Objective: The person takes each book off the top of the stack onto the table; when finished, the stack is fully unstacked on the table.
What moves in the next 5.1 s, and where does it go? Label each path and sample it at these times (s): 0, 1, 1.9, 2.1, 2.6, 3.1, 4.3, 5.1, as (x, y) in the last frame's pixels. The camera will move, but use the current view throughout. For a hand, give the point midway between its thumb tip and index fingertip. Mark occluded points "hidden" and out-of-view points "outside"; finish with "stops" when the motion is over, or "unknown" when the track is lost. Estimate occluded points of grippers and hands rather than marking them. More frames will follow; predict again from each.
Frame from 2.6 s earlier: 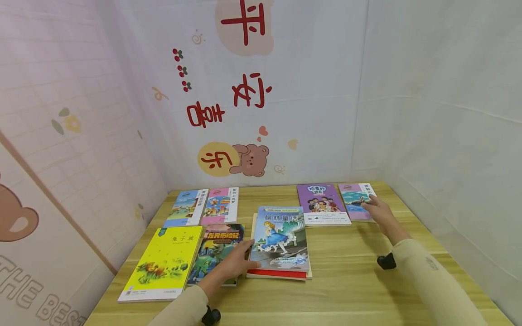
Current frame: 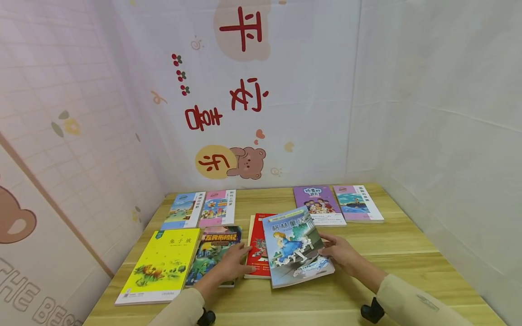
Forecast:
blue fairy tale book with girl on cover: (297, 247) (335, 252) (339, 262) stops
red book with white title strip: (261, 246) (261, 246) (261, 246) (261, 246) (261, 246) (261, 246) (281, 242) hidden
right hand: (319, 246) (360, 251) (355, 249) (337, 248) (305, 251) (303, 251) (305, 238) unknown

